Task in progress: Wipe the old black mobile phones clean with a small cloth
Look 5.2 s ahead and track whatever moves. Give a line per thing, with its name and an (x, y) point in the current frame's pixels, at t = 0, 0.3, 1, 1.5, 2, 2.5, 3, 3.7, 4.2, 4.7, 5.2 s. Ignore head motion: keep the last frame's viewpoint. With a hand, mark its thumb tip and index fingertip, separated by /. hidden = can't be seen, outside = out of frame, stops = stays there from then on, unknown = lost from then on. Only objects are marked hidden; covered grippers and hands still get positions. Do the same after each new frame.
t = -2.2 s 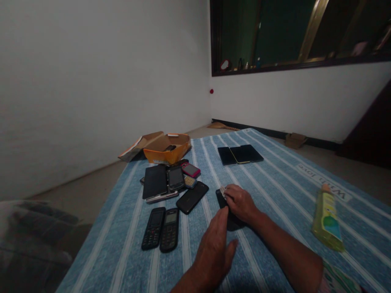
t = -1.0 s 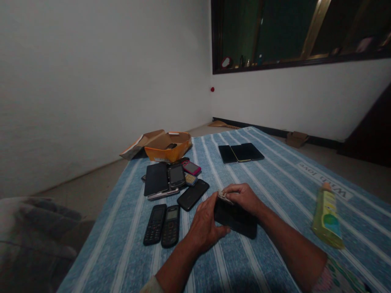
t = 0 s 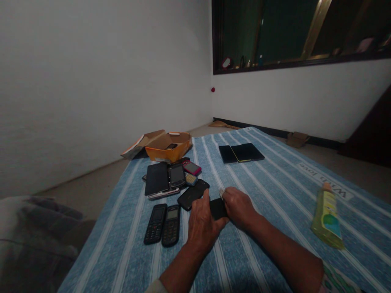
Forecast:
small whitish cloth: (222, 194) (214, 199) (213, 200) (224, 191) (224, 189) (223, 193) (211, 202) (216, 194) (220, 187) (216, 196) (223, 195)
left hand: (221, 216)/(209, 189) (216, 211)/(206, 190) (216, 215)/(212, 198) (216, 216)/(210, 196) stops
right hand: (226, 199)/(222, 201) (218, 203)/(214, 207) (217, 205)/(213, 208) (228, 196)/(223, 198) (227, 196)/(223, 197) (226, 201)/(223, 202) (213, 209)/(209, 211) (217, 200)/(215, 203) (222, 193)/(220, 195) (218, 203)/(214, 202) (225, 206)/(222, 206)

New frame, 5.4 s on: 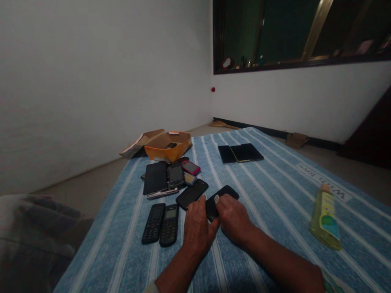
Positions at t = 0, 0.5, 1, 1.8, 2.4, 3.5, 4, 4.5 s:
small whitish cloth: (217, 199) (217, 199) (224, 193) (212, 194) (219, 195) (224, 195) (209, 203) (219, 188)
right hand: (220, 208)/(217, 211) (220, 210)/(217, 210) (226, 203)/(223, 204) (214, 200)/(212, 202) (224, 205)/(217, 201) (230, 204)/(222, 202) (217, 214)/(205, 209) (222, 195)/(217, 195)

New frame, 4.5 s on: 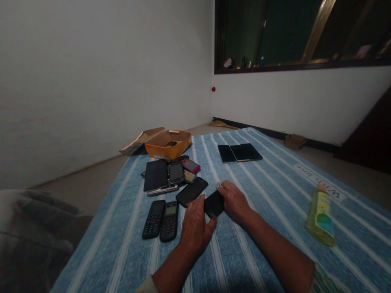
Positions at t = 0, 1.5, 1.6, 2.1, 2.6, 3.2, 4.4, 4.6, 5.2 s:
small whitish cloth: (219, 186) (225, 189) (220, 193) (227, 192) (216, 200) (207, 205) (217, 191) (208, 197) (220, 191)
right hand: (221, 193)/(216, 193) (227, 199)/(220, 194) (225, 205)/(216, 196) (232, 205)/(222, 195) (224, 212)/(213, 204) (213, 215)/(201, 209) (218, 200)/(212, 198) (211, 205)/(205, 202) (224, 204)/(216, 196)

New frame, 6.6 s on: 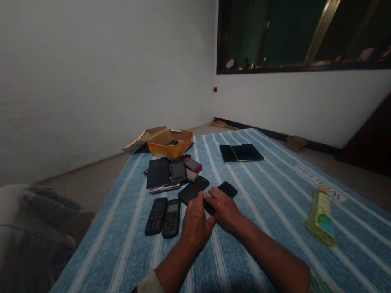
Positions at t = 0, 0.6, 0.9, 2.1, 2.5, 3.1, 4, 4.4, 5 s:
small whitish cloth: (206, 195) (226, 186) (214, 199) (211, 191) (223, 188) (220, 184) (227, 191) (208, 201) (230, 179)
left hand: (211, 212)/(204, 192) (212, 214)/(205, 192) (211, 212)/(205, 192) (212, 214)/(205, 192) (212, 215)/(204, 193) (212, 214)/(205, 192) (212, 214)/(207, 195) (210, 213)/(205, 193) (217, 211)/(212, 203)
right hand: (208, 203)/(202, 201) (229, 196)/(222, 190) (219, 212)/(210, 200) (214, 199)/(208, 196) (226, 197)/(218, 194) (224, 191)/(217, 191) (232, 203)/(221, 194) (212, 211)/(202, 205) (235, 187)/(223, 180)

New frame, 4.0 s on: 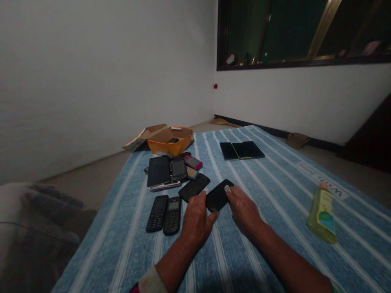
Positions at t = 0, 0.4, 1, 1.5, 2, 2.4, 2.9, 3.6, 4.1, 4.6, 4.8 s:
black smartphone: (220, 196) (222, 194) (222, 196) (225, 190) (221, 193) (220, 190) (223, 186) (223, 183) (222, 187) (214, 191) (213, 193)
small whitish cloth: (227, 189) (208, 198) (231, 176) (209, 193) (225, 177) (233, 179) (230, 183) (237, 175) (232, 176) (223, 192) (223, 193)
left hand: (212, 212)/(207, 192) (210, 210)/(205, 191) (217, 208)/(212, 201) (210, 200)/(212, 205) (210, 198)/(211, 201) (209, 196)/(209, 191) (218, 189)/(218, 194) (219, 184)/(222, 181) (218, 185)/(219, 182) (208, 182)/(210, 178) (204, 184)/(206, 180)
right hand: (233, 201)/(222, 191) (213, 208)/(202, 202) (236, 185)/(223, 178) (215, 203)/(204, 194) (233, 186)/(222, 176) (236, 182)/(228, 173) (233, 184)/(224, 175) (235, 175)/(234, 165) (231, 179)/(228, 170) (222, 192)/(216, 182) (223, 193)/(215, 186)

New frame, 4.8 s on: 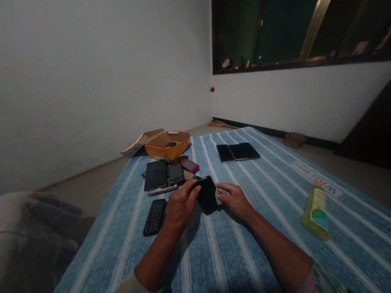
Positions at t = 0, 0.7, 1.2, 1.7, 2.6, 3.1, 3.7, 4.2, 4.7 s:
black smartphone: (208, 195) (216, 199) (220, 197) (216, 196) (216, 195) (212, 196) (212, 192) (216, 196) (211, 197)
small whitish cloth: (219, 195) (219, 190) (206, 190) (231, 183) (233, 183) (221, 181) (231, 182) (230, 184) (215, 189)
left hand: (199, 187)/(201, 183) (207, 200)/(209, 202) (205, 200)/(207, 203) (206, 199)/(205, 208) (207, 198)/(206, 206) (206, 198)/(204, 206) (205, 198)/(205, 204) (208, 208)/(209, 206) (207, 208)/(208, 201)
right hand: (218, 196)/(211, 188) (223, 194)/(219, 199) (209, 200)/(204, 195) (235, 185)/(225, 176) (238, 185)/(230, 179) (225, 190)/(215, 182) (236, 183)/(227, 174) (234, 186)/(223, 182) (220, 198)/(210, 194)

